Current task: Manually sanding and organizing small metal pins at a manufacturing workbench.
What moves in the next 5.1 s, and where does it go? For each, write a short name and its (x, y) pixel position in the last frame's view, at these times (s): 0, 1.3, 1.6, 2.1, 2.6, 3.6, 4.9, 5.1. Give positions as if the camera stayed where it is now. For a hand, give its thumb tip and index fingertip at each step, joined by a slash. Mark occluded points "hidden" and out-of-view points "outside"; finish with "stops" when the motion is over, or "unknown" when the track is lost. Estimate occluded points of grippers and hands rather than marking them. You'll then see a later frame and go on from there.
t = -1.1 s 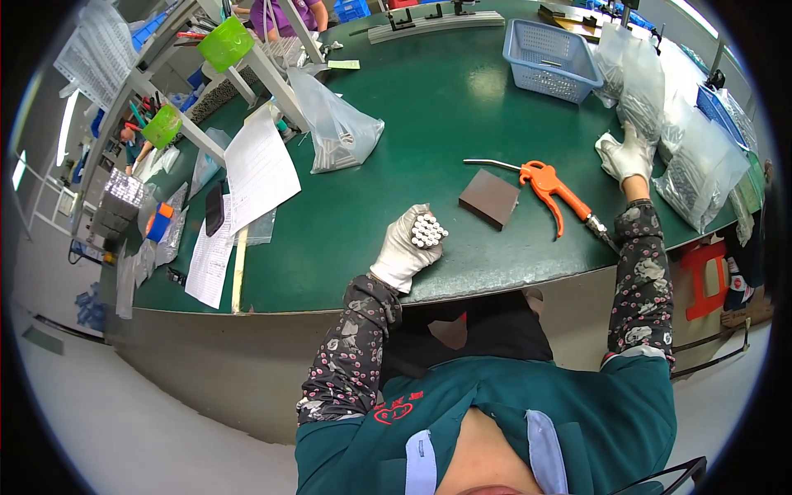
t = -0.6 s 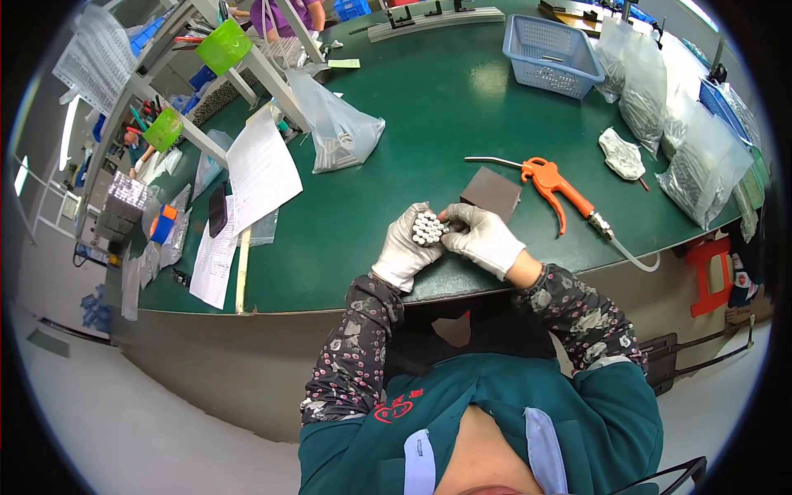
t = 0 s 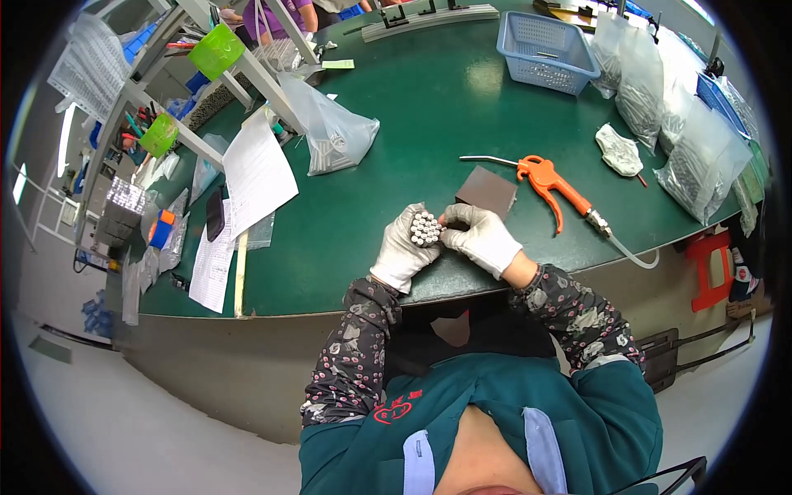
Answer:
right hand: (443, 235)/(440, 225) (554, 43)/(556, 41) (466, 185)/(457, 172) (433, 229)/(428, 216) (432, 228)/(426, 215) (433, 229)/(428, 217) stops

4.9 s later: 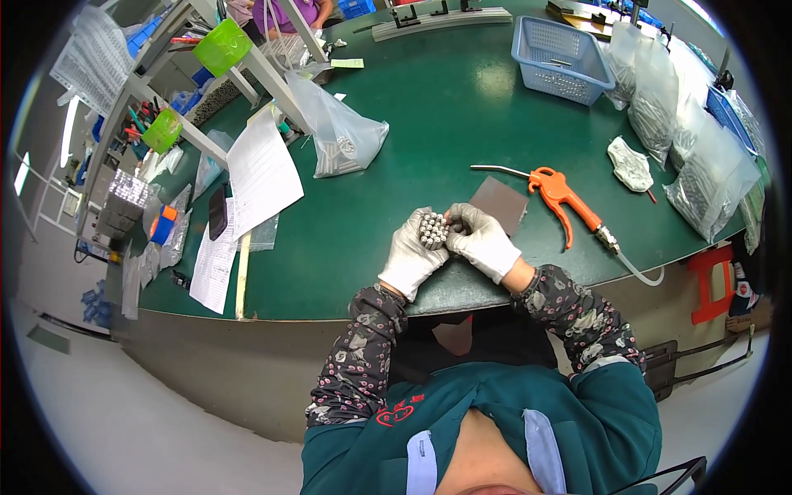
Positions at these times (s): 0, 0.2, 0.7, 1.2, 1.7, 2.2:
brown sanding block: (499, 204) (499, 204) (499, 204) (499, 204) (499, 204) (516, 196)
orange air blow gun: (558, 193) (558, 193) (558, 193) (558, 193) (558, 193) (575, 181)
right hand: (445, 236)/(442, 224) (446, 236)/(442, 225) (445, 236)/(441, 225) (443, 237)/(439, 225) (453, 231)/(451, 215) (500, 216)/(505, 167)

